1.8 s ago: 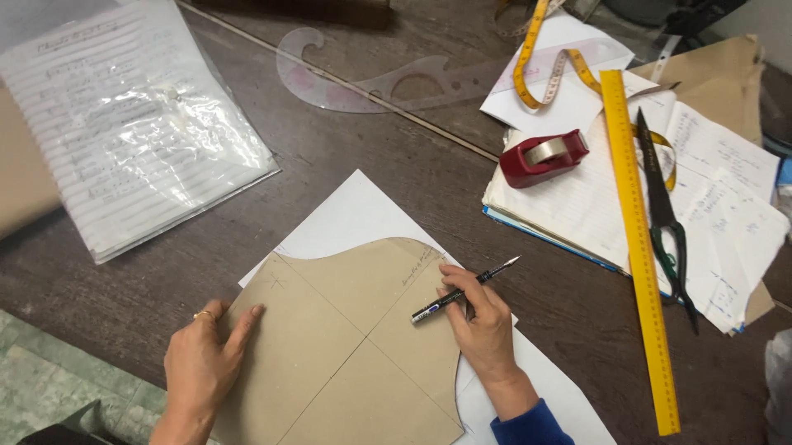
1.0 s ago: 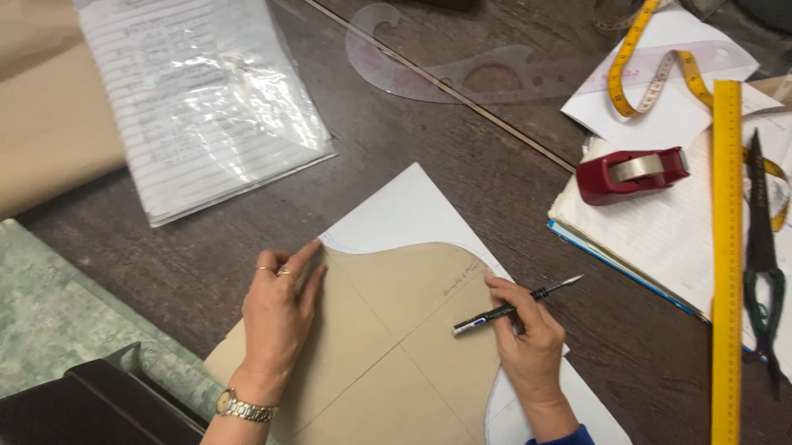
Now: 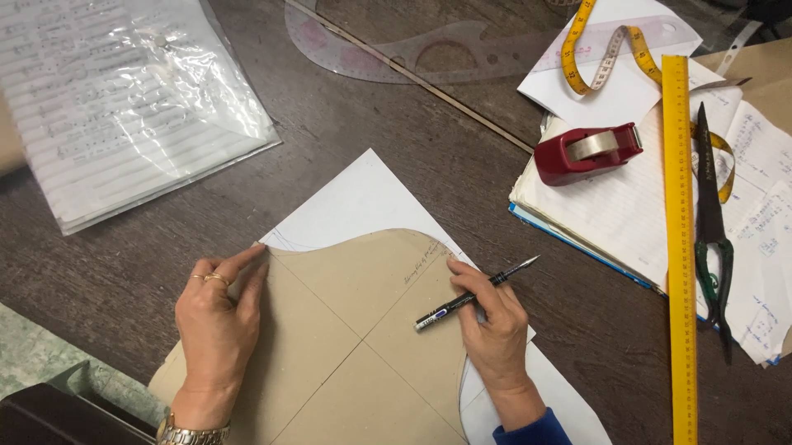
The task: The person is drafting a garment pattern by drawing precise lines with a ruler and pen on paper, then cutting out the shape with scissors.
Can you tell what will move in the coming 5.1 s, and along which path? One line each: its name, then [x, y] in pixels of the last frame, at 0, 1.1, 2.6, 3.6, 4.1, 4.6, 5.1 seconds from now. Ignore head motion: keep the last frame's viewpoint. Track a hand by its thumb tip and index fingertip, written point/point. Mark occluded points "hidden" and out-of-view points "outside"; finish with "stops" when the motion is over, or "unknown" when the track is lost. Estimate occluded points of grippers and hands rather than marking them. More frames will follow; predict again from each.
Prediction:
left hand: [260, 267]/[259, 247] [261, 255]/[257, 238] [253, 268]/[251, 249] [257, 256]/[256, 240] stops

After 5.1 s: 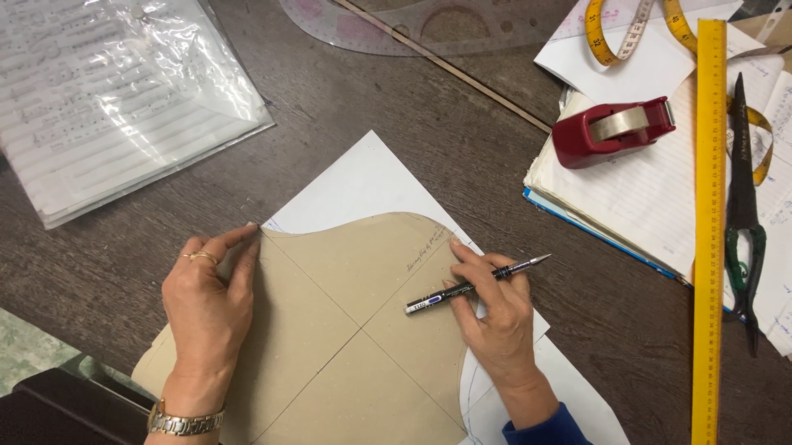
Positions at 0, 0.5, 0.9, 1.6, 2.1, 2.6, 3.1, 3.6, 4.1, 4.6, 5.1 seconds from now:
brown paper sleeve pattern: [327, 365] [329, 365] [337, 360] [345, 355] [350, 353] [350, 354] [336, 366] [326, 370] [326, 370] [334, 360] [335, 361]

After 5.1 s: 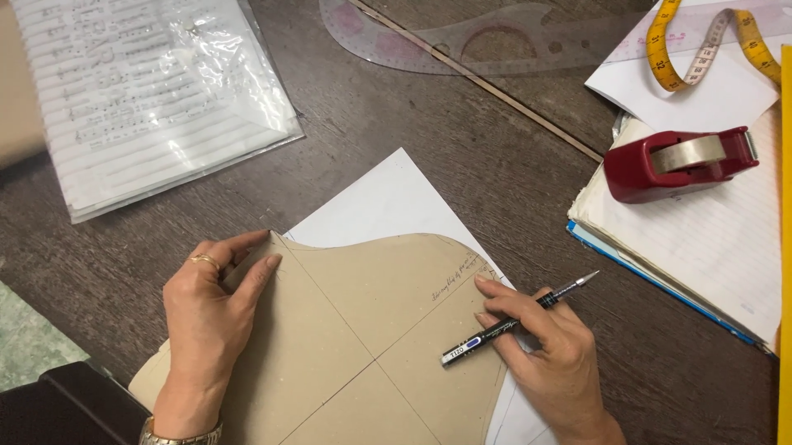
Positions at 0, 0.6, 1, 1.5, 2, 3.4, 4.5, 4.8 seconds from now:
brown paper sleeve pattern: [334, 397] [333, 397] [330, 408] [346, 418] [341, 415] [350, 405] [355, 399] [357, 399]
black pen: [519, 316] [519, 318] [535, 323] [538, 325] [535, 316] [534, 311] [537, 318] [540, 315]
left hand: [274, 259]/[262, 236] [274, 259]/[264, 237] [255, 261]/[253, 246] [277, 267]/[276, 254] [280, 263]/[279, 252] [258, 281]/[289, 246] [354, 304]/[295, 251] [355, 306]/[294, 251]
right hand: [485, 317]/[487, 310] [484, 317]/[487, 310] [494, 313]/[503, 306] [504, 318]/[501, 320] [509, 318]/[501, 313] [504, 319]/[499, 304] [520, 327]/[502, 308] [526, 324]/[505, 309]

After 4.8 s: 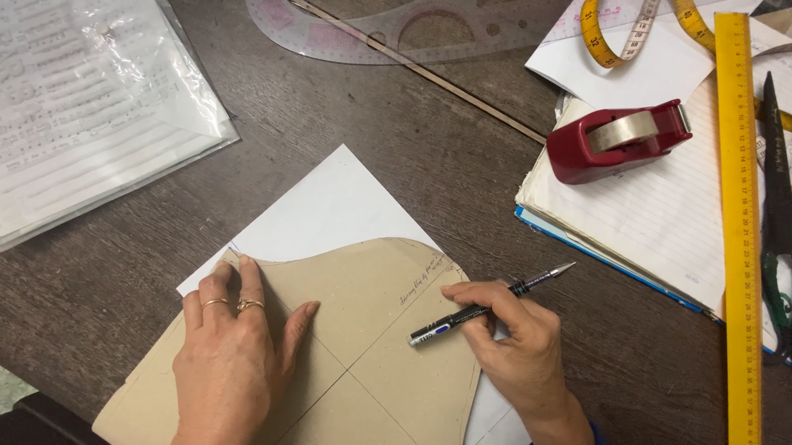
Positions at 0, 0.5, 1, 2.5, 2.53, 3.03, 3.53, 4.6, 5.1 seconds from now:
brown paper sleeve pattern: [313, 404] [319, 400] [318, 402] [290, 431] [293, 432] [292, 428] [282, 443] [114, 353] [85, 297]
black pen: [491, 303] [495, 297] [492, 299] [479, 403] [479, 401] [478, 391] [483, 395] [488, 393] [493, 333]
left hand: [312, 308]/[243, 258] [313, 303]/[242, 257] [314, 302]/[242, 257] [314, 302]/[241, 259] [314, 303]/[240, 258] [307, 325]/[242, 264] [245, 336]/[208, 285] outside unknown
right hand: [480, 312]/[456, 299] [487, 303]/[463, 295] [481, 309]/[459, 297] [458, 406]/[450, 394] [460, 405]/[450, 393] [472, 398]/[453, 383] [472, 394]/[456, 389] [467, 381]/[468, 370] [474, 325]/[477, 321]

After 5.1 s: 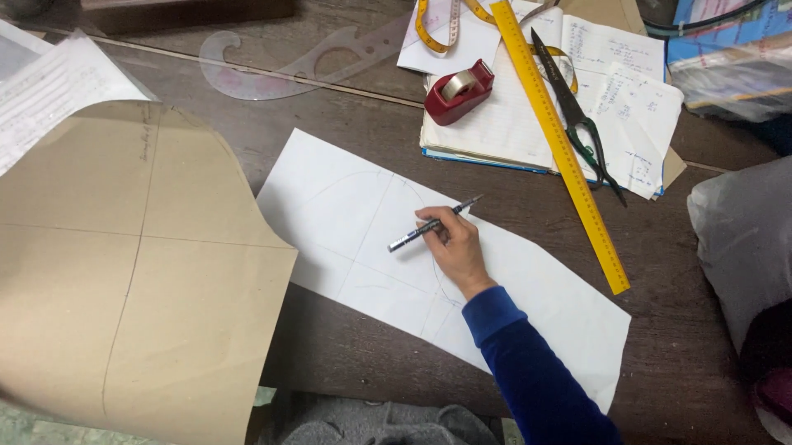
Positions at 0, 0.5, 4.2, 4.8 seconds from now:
brown paper sleeve pattern: [153, 321] [115, 307] [145, 232] [145, 232]
black pen: [433, 224] [480, 231] [492, 185] [497, 186]
right hand: [422, 225]/[422, 220] [461, 210]/[469, 217] [514, 177]/[521, 171] [594, 167]/[599, 145]

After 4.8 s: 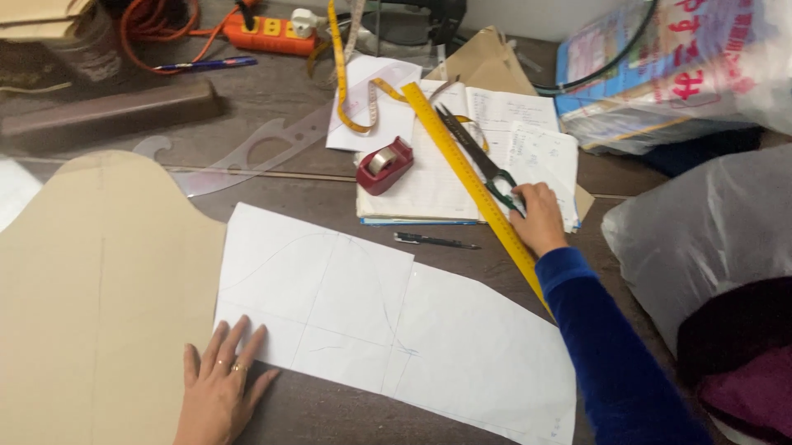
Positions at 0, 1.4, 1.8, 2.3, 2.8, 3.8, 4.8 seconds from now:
white drafting paper with drawn curve: [394, 319] [357, 344] [361, 352] [371, 335] stops
green-handled scissors: [490, 169] [561, 296] [486, 321] [460, 308] [461, 312] [465, 308] [455, 316]
left hand: [275, 377]/[261, 328] [184, 356]/[184, 363] [179, 391]/[161, 416] [218, 407]/[195, 377] [191, 409]/[184, 382] [143, 416]/[147, 374] [150, 419]/[162, 375]
right hand: [514, 212]/[514, 192] [536, 332]/[544, 302] [473, 347]/[481, 330] [455, 344]/[462, 321] [458, 344]/[464, 324] [450, 343]/[470, 326] [442, 350]/[459, 330]

